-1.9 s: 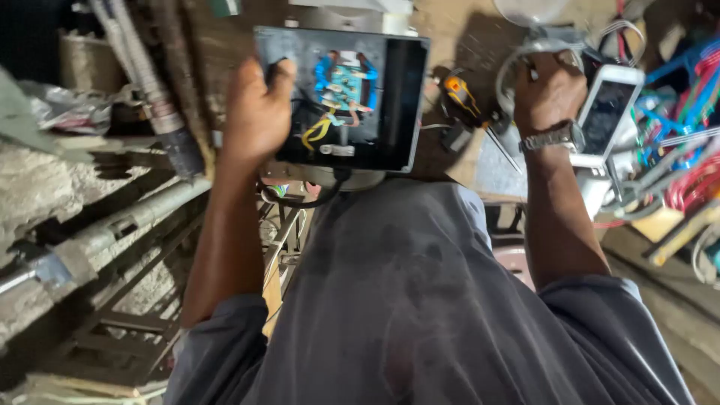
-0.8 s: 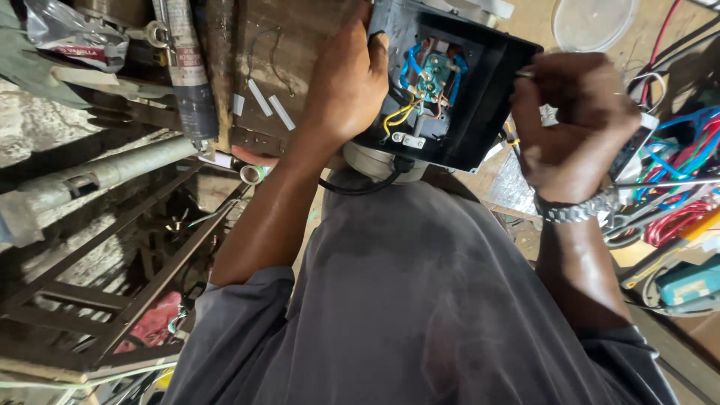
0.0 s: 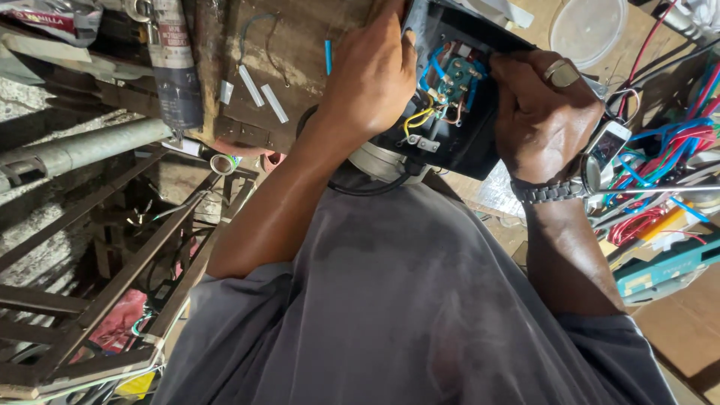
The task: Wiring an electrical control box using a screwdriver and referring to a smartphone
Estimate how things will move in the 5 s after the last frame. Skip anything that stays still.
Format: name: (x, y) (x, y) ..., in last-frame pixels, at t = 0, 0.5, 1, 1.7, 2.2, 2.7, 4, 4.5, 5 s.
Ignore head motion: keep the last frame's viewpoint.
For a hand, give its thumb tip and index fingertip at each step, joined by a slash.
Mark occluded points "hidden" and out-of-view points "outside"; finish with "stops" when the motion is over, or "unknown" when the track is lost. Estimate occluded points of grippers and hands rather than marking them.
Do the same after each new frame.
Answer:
left hand: (408, 38)/(406, 26) (407, 38)/(413, 12) (406, 31)/(413, 13) (409, 32)/(416, 23) (405, 33)/(415, 26) (406, 33)/(416, 22) (419, 16)/(415, 12) (421, 24)/(415, 14) (415, 27)/(405, 39)
right hand: (509, 65)/(494, 56) (505, 65)/(499, 54) (504, 63)/(503, 49) (501, 57)/(510, 57) (507, 65)/(510, 51) (500, 56)/(518, 69) (615, 106)/(614, 103) (607, 110)/(603, 100) (491, 122)/(501, 118)

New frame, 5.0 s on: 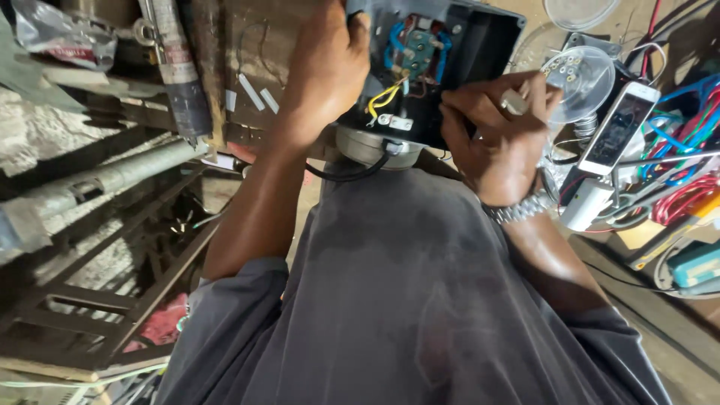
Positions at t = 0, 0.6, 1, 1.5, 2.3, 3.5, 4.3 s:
left hand: (361, 16)/(355, 29) (357, 22)/(353, 21) (356, 23)/(353, 19) (357, 18)/(354, 21) (349, 25)/(349, 33) stops
right hand: (445, 101)/(450, 95) (431, 99)/(428, 91) (427, 96)/(425, 91) (424, 95)/(430, 88) (420, 101)/(436, 87) (425, 103)/(432, 87) (423, 101)/(427, 87)

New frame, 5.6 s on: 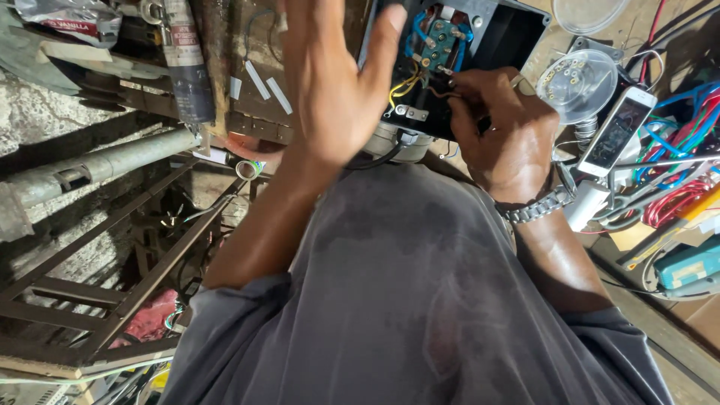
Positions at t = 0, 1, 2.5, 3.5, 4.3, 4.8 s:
left hand: (394, 16)/outside (446, 94)/(442, 102) (414, 110)/(415, 118) (404, 114)/(409, 113) (416, 126)/(421, 125) (416, 125)/(420, 125)
right hand: (459, 95)/(461, 77) (463, 118)/(473, 109) (478, 123)/(482, 124) (427, 114)/(434, 106) (442, 127)/(447, 102) (444, 122)/(438, 108)

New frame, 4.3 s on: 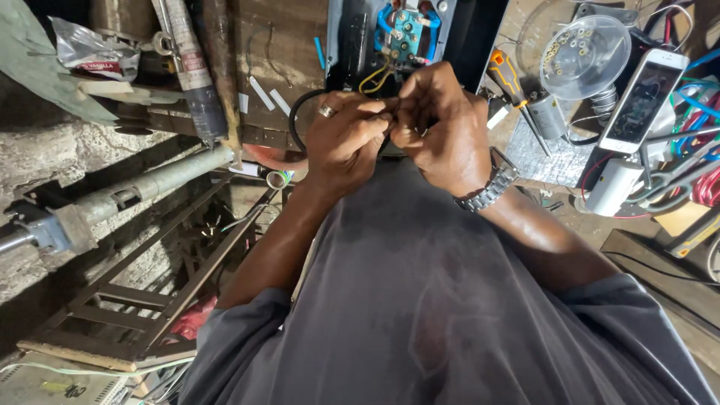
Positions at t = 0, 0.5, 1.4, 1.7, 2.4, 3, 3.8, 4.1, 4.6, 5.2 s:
left hand: (381, 124)/(389, 123) (383, 123)/(389, 123) (348, 151)/(339, 159) (365, 211)/(372, 185) (420, 254)/(432, 230) (536, 380)/(576, 359) (311, 119)/(323, 121) (329, 105)/(339, 107) (324, 94)/(337, 99) (309, 62)/(290, 37)
right hand: (412, 122)/(408, 98) (413, 117)/(402, 104) (515, 129)/(517, 123) (520, 153)/(521, 149) (530, 102)/(532, 95) (541, 98)/(541, 84) (510, 86)/(518, 66) (504, 88)/(518, 65) (505, 109)/(515, 93) (513, 153)/(521, 145)

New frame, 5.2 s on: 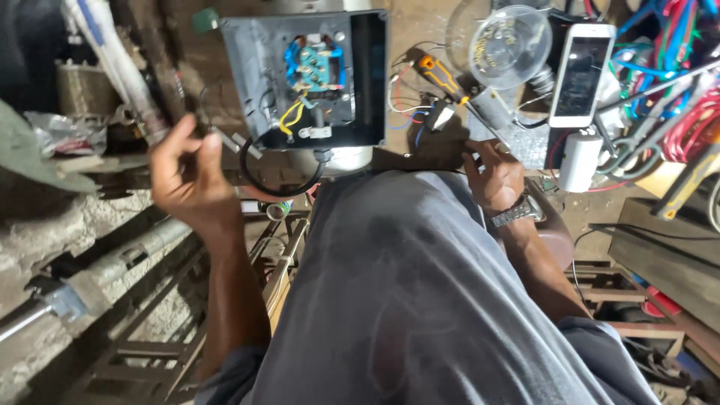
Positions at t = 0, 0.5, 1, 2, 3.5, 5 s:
white smartphone: (582, 75) (582, 75) (567, 72) (457, 29) outside (410, 12)
orange and black screwdriver: (456, 92) (456, 92) (456, 92) (456, 92) hidden (434, 78)
left hand: (215, 135)/(191, 120) (180, 136)/(171, 119) (183, 141)/(177, 125) (199, 134)/(189, 116) (191, 81)/(180, 59) (214, 68)/(204, 51)
right hand: (463, 153)/(467, 144) (563, 129)/(573, 118) (533, 104)/(589, 83) (436, 67)/(492, 22) (397, 9)/outside (461, 120)/(465, 116)

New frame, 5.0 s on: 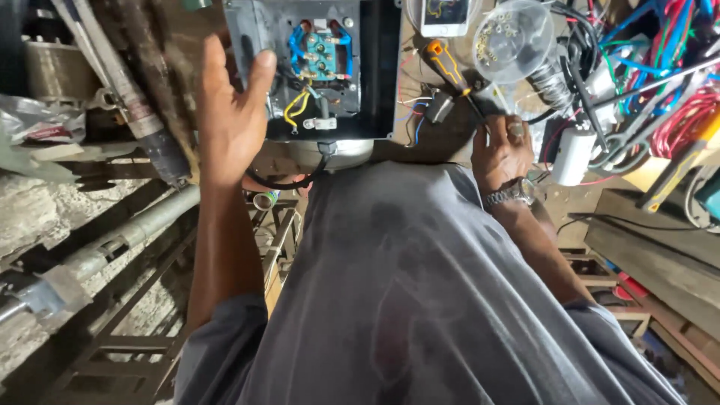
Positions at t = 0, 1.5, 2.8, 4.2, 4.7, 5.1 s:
orange and black screwdriver: (459, 81) (503, 78) (457, 63) (410, 63) hidden hidden
left hand: (267, 52)/(251, 33) (248, 100)/(206, 76) (245, 104)/(242, 92) (395, 137)/(351, 78) unknown
right hand: (484, 125)/(488, 121) (382, 109)/(386, 109) (351, 94)/(350, 95) (424, 133)/(403, 128) (398, 129)/(487, 55) (631, 74)/(594, 65)

